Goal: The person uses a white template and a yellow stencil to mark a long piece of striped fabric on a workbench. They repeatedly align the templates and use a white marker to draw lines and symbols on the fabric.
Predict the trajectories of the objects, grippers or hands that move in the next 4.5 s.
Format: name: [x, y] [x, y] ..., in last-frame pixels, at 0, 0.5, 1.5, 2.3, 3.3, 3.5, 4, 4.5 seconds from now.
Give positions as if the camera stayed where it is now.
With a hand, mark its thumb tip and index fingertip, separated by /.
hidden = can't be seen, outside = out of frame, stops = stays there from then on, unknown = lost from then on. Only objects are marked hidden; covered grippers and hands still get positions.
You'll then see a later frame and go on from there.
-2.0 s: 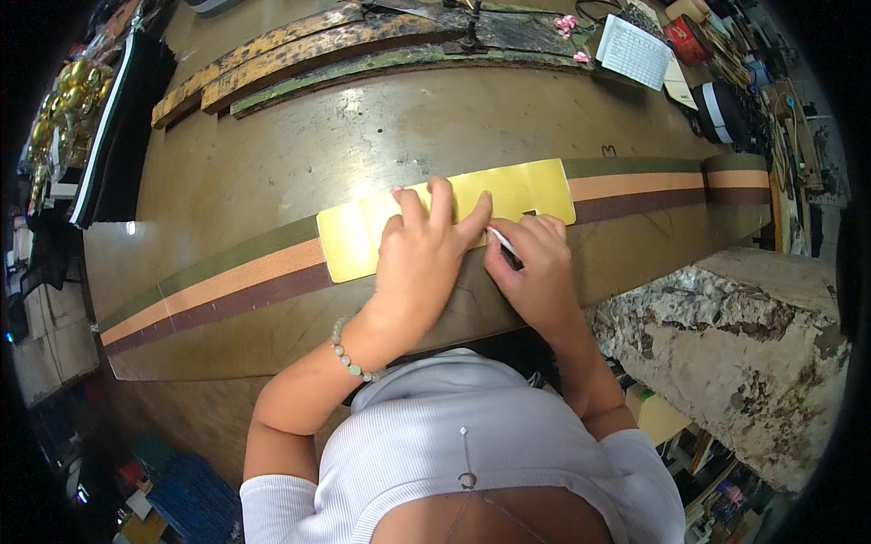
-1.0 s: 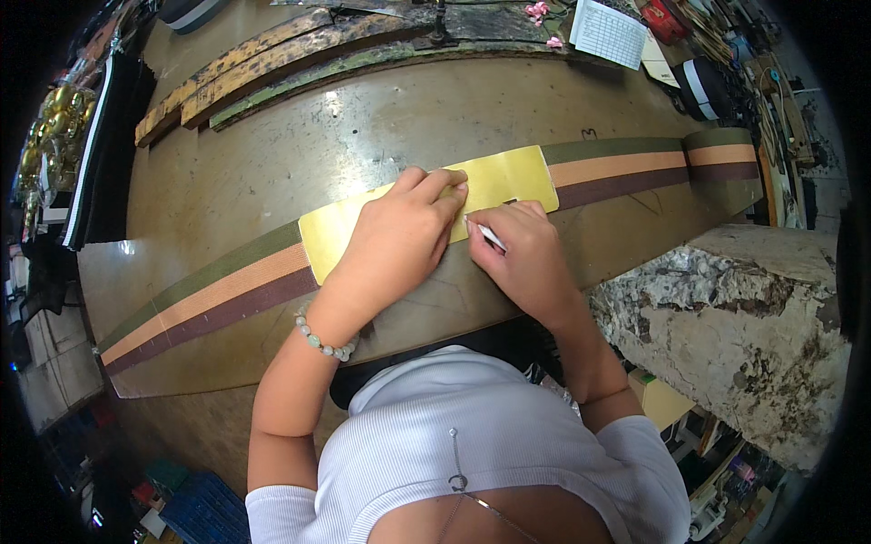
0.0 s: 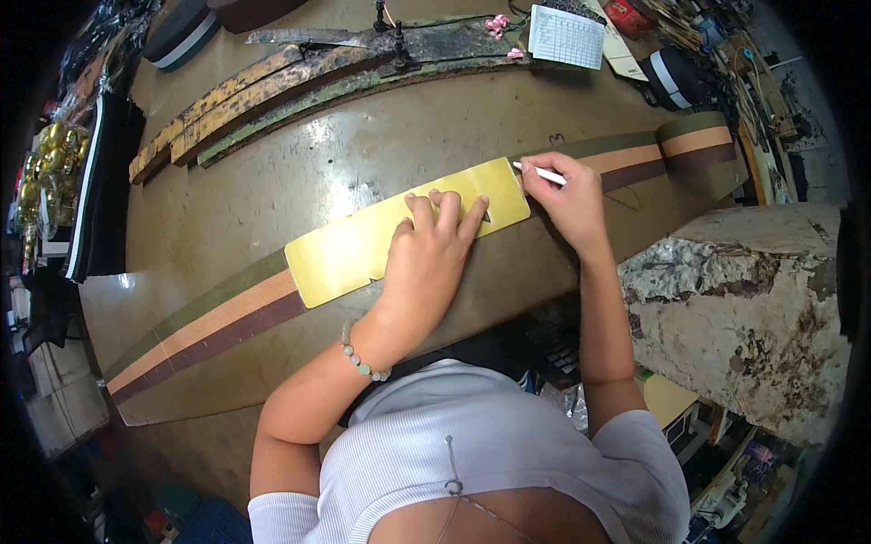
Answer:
card template, yellow on one side and white on the other: [407, 228] [408, 229] [605, 203] [622, 120] [611, 110] [655, 108] [651, 87] [396, 222]
white marker pen with pink end: [543, 173] [561, 231] hidden [662, 175] [636, 136] [674, 128] [569, 158] [419, 214]
green, orange and brown striped fabric strip with rolled end: [276, 287] [276, 287] [276, 287] [484, 209] [395, 225] [398, 222] [215, 312] [215, 312]
left hand: [447, 239]/[474, 197] [450, 237]/[473, 197] [591, 284]/[619, 136] [476, 180]/[448, 189] [223, 283]/[198, 300] [221, 285]/[197, 287] unknown
right hand: [528, 169]/[528, 164] [549, 215]/[549, 205] [555, 261]/[572, 210] [612, 177]/[659, 156] [599, 157]/[644, 130] [643, 141]/[680, 129] [633, 126]/[679, 112] [411, 261]/[416, 209]

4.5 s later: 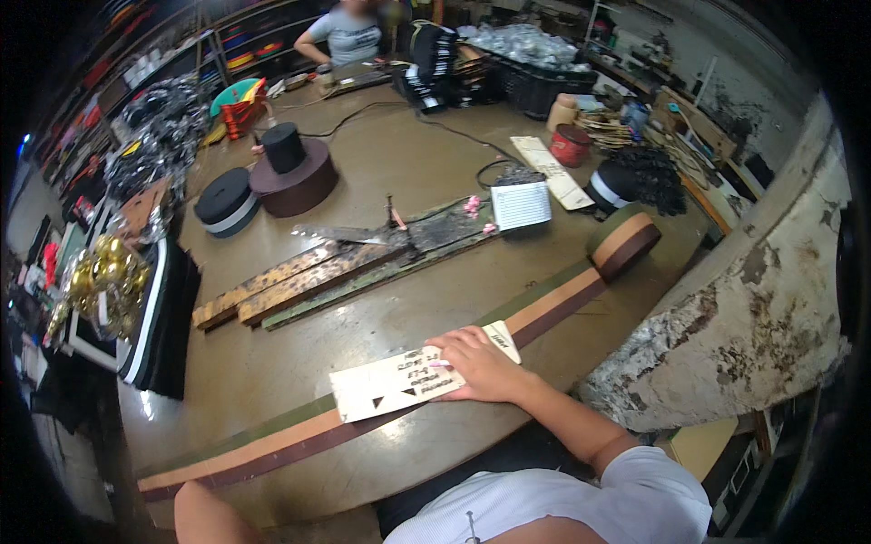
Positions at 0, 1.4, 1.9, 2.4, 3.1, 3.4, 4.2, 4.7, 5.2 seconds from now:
white marker pen with pink end: [441, 364] [512, 299] [511, 289] [535, 282] [502, 421] [540, 454] [552, 427] [543, 452] [504, 339]
left hand: outside [398, 426]/[386, 390] [399, 424]/[387, 392] [402, 424]/[388, 395] [401, 425]/[386, 394] [402, 426]/[387, 395] [403, 425]/[389, 394] [402, 425]/[389, 393] [407, 421]/[390, 387]
right hand: [440, 400]/[438, 361] [497, 325]/[511, 305] [497, 319]/[520, 298] [515, 310]/[541, 292] [650, 411]/[481, 455] [627, 523]/[479, 539] [561, 432]/[528, 501] [596, 520]/[519, 517] [511, 340]/[499, 326]

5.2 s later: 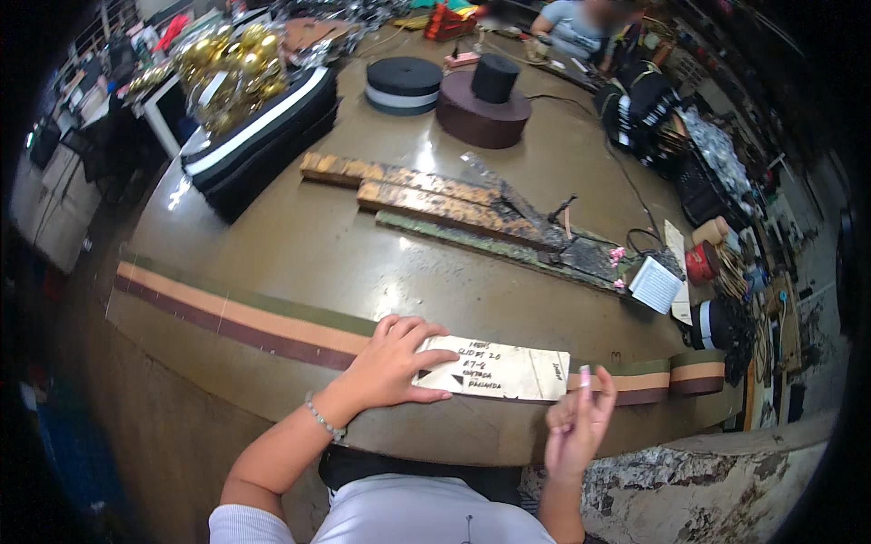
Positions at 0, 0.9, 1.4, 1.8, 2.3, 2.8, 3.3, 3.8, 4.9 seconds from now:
card template, yellow on one side and white on the other: [483, 369] [483, 367] [479, 368] [507, 378] [490, 373] stops
white marker pen with pink end: [584, 386] [624, 355] [647, 360] [635, 362] [587, 394] [587, 398] [584, 400] [581, 403] [517, 386]
green, orange and brown striped fabric strip with rolled end: [347, 343] [352, 342] [340, 338] [391, 352] stops
left hand: [444, 395]/[454, 356] [442, 394]/[456, 359] [430, 392]/[443, 360] [506, 425]/[523, 404] [403, 396]/[405, 365] [393, 389]/[399, 366] [392, 389]/[399, 368] [433, 405]/[442, 371] [479, 452]/[488, 398]
right hand: [589, 392]/[588, 373] [615, 349]/[619, 354] [643, 348]/[643, 359] [630, 347]/[630, 358] [566, 407]/[575, 383] [560, 412]/[566, 390] [562, 412]/[568, 395] [558, 413]/[565, 397] [490, 385]/[489, 379]

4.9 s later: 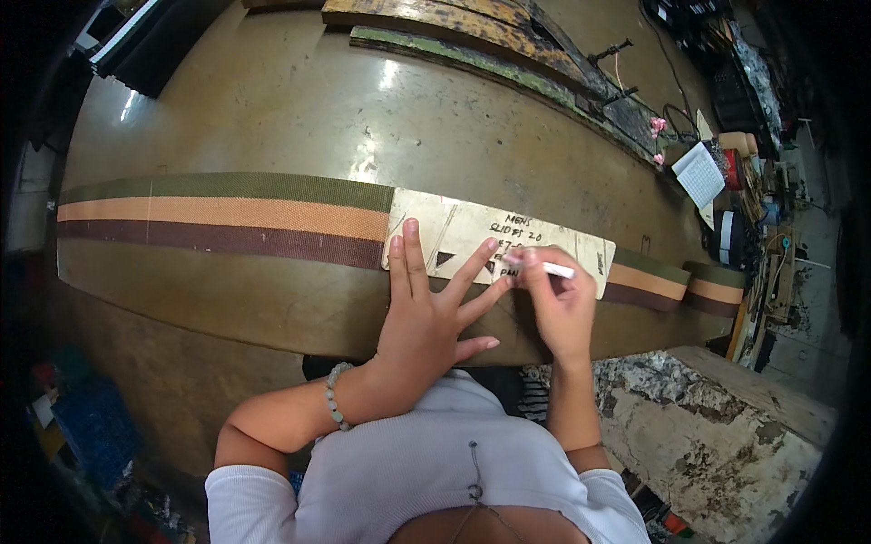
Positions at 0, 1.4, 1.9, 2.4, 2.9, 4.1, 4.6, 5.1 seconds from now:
card template, yellow on one side and white on the other: [504, 245] [493, 247] [496, 245] [506, 247] [510, 247] [673, 279] [502, 304] [510, 243]
white marker pen with pink end: [544, 267] [546, 327] [572, 320] [574, 297] [596, 275] hidden [577, 264] [542, 201]
green, orange and brown striped fabric strip with rolled end: [367, 224] [367, 224] [367, 224] [367, 224] [367, 224] [367, 224] [619, 282] [322, 200]
left hand: [490, 345]/[504, 277] [467, 338]/[487, 278] [469, 334]/[484, 275] [544, 298]/[577, 270] [545, 291]/[572, 268] [648, 321]/[687, 195] [515, 278]/[522, 238] [325, 185]/[274, 176]
right hand: [510, 262]/[508, 253] [533, 312]/[546, 320] [547, 309]/[563, 315] [566, 286]/[576, 296] [591, 265]/[600, 277] [604, 320]/[607, 225] [495, 339]/[579, 261] [490, 280]/[537, 202]

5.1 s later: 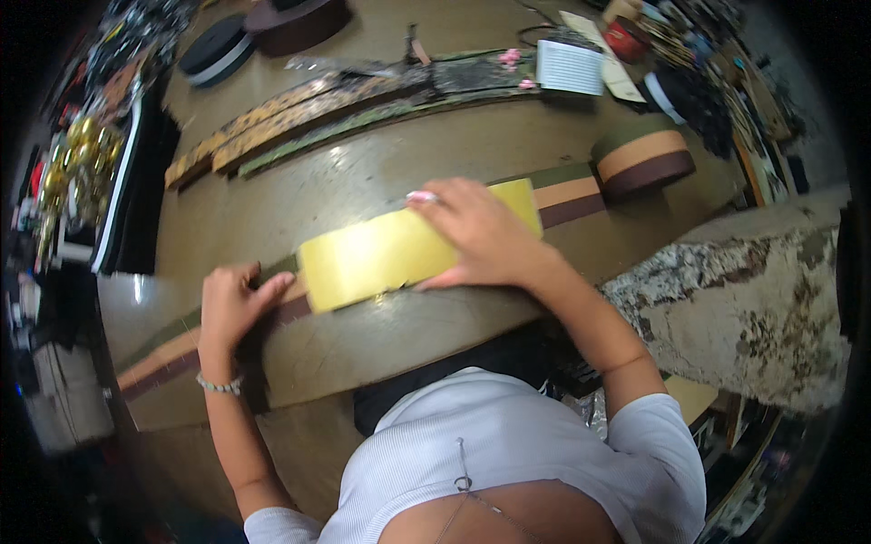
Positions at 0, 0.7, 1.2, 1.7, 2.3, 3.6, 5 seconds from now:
card template, yellow on one side and white on the other: [422, 245] [466, 222] [424, 240] stops
white marker pen with pink end: [426, 197] [490, 174] [509, 175] [527, 171] [523, 172] [427, 290] [523, 240]
green, orange and brown striped fabric strip with rolled end: [293, 290] [345, 271] [304, 287] stops
left hand: [283, 279]/[248, 290] [330, 285]/[329, 250] [348, 307]/[341, 264] [348, 306]/[342, 266] [347, 298]/[337, 269] [383, 272]/[401, 231] [456, 243]/[478, 203]
right hand: [430, 282]/[417, 202] [485, 263]/[467, 181] [501, 255]/[487, 181] [517, 244]/[510, 179] [514, 226]/[510, 173] [411, 285]/[411, 282] [512, 233]/[512, 227]

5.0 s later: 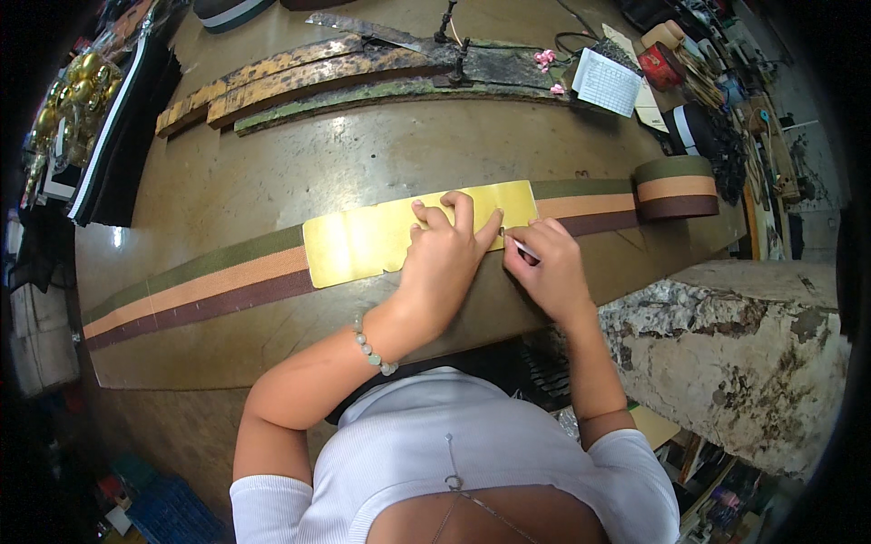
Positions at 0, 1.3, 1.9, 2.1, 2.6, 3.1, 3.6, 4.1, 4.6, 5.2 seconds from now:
card template, yellow on one side and white on the other: [422, 233] [418, 233] [679, 263] [485, 249] [505, 199] [542, 165] [531, 168] [408, 223] [405, 224] [406, 231]
white marker pen with pink end: [524, 249] [616, 251] [577, 232] [562, 225] [524, 208] [498, 213] [472, 219] [445, 225] [560, 200] [551, 210]
green, orange and brown striped fabric strip with rolled end: [290, 261] [290, 261] [290, 261] [290, 261] [379, 246] [381, 241] [276, 262] stops
left hand: [453, 239]/[483, 202] [492, 245]/[491, 200] [520, 244]/[509, 166] [478, 218]/[501, 197] [325, 253]/[299, 244] [254, 266]/[224, 256] [230, 245]/[220, 225] [319, 289]/[313, 249] [310, 290]/[309, 248] [365, 305]/[358, 258]
right hand: [513, 239]/[515, 234] [631, 244]/[606, 258] [607, 273]/[624, 221] [488, 287]/[549, 266] [480, 234]/[523, 183] [514, 206]/[582, 164] [534, 220]/[563, 160] [434, 271]/[426, 190] [519, 241]/[553, 208] [514, 244]/[548, 215]

